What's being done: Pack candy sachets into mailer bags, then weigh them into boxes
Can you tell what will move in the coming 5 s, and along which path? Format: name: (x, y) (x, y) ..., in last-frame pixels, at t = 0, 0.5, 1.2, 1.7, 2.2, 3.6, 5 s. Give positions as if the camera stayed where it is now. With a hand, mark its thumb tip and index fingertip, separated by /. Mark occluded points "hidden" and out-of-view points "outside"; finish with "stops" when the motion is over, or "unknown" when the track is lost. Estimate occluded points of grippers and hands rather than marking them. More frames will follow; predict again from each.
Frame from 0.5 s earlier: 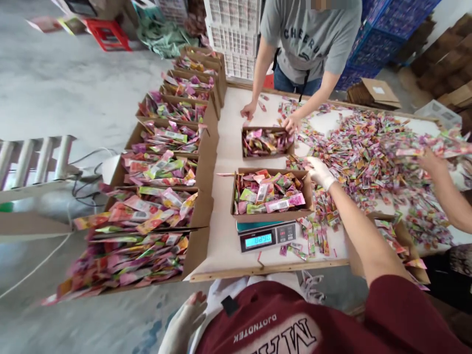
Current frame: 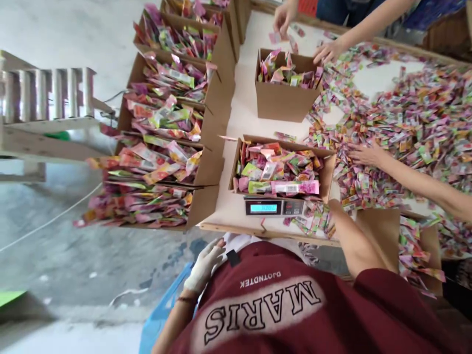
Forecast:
left hand: (223, 244)/(223, 242) (224, 239)/(228, 235) (214, 248)/(217, 240) (204, 223)/(208, 211) (234, 146)/(237, 141) (276, 197)/(275, 200) (209, 218)/(211, 202)

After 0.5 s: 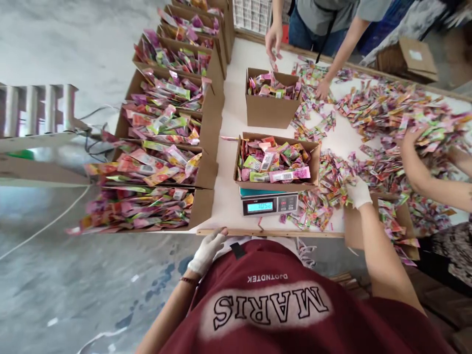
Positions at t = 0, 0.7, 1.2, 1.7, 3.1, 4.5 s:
left hand: (227, 232)/(228, 232) (217, 242)/(218, 238) (210, 211)/(210, 204) (233, 143)/(234, 140) (280, 160)/(279, 166) (219, 200)/(216, 191)

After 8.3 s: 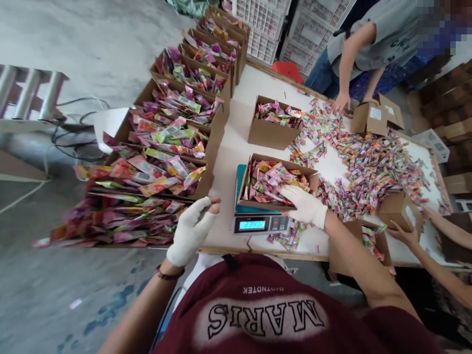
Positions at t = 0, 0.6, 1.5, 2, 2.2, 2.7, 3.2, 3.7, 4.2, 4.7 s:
cardboard box of candy sachets: (278, 184) (278, 184) (278, 184) (278, 184) (278, 184) (278, 184) (278, 184) (278, 184) (277, 185) (255, 128)
left hand: (218, 208)/(219, 202) (228, 206)/(229, 201) (213, 216)/(214, 209) (217, 214)/(218, 208) (220, 213)/(221, 208) (220, 214)/(221, 208) (222, 213)/(223, 208) (224, 213)/(224, 207) (229, 205)/(230, 208) (239, 141)/(248, 147)
right hand: (284, 213)/(275, 189) (307, 199)/(302, 187) (296, 192)/(291, 186) (295, 192)/(295, 192) (298, 191)/(297, 192) (295, 192)/(294, 193) (295, 193)/(294, 195) (295, 194)/(294, 196) (293, 210)/(286, 204) (261, 155)/(263, 151)

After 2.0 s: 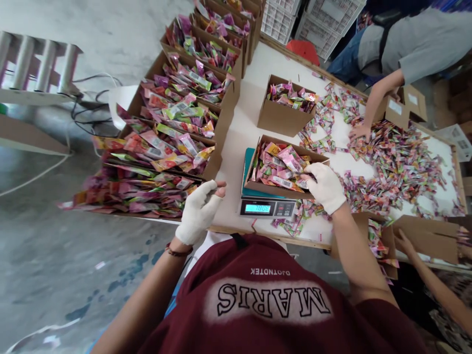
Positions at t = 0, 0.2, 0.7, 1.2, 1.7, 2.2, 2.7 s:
cardboard box of candy sachets: (284, 168) (284, 168) (284, 168) (284, 168) (284, 168) (284, 169) (265, 109)
left hand: (224, 191)/(225, 186) (227, 191)/(228, 186) (226, 191)/(227, 186) (229, 191)/(229, 186) (230, 190)/(231, 186) (236, 184)/(237, 187) (248, 120)/(257, 128)
right hand: (303, 176)/(302, 177) (306, 175)/(305, 176) (303, 176)/(302, 177) (303, 177)/(302, 179) (303, 178)/(302, 179) (299, 195)/(292, 189) (270, 137)/(272, 133)

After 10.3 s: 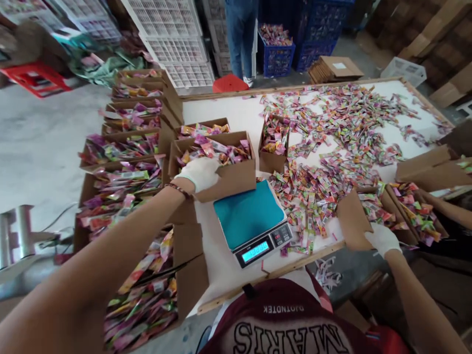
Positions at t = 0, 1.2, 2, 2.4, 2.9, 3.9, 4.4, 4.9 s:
cardboard box of candy sachets: (214, 165) (202, 132) (208, 138) stops
cardboard box of candy sachets: (372, 218) (241, 212) (246, 211) stops
left hand: (219, 176)/(215, 169) (217, 143)/(204, 131) (170, 290)/(174, 269) (203, 307)/(204, 289) (220, 302)/(221, 285) (212, 316)/(212, 295) (213, 252)/(218, 245) (236, 227)/(237, 224)
right hand: (367, 234)/(364, 233) (270, 230)/(262, 223) (242, 205)/(239, 194) (301, 219)/(302, 211) unknown

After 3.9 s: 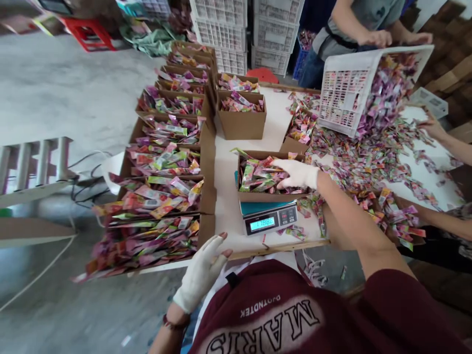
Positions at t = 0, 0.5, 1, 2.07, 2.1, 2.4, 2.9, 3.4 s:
green candy sachet: hidden hidden (316, 218) (292, 180) (292, 180) (292, 180) (292, 180) hidden
left hand: (228, 250)/(227, 238) (247, 192)/(248, 192) (267, 179)/(266, 179) (244, 181)/(245, 176) (244, 181)/(245, 176) (245, 170)/(249, 165) (262, 155)/(263, 159) (268, 196)/(267, 194)

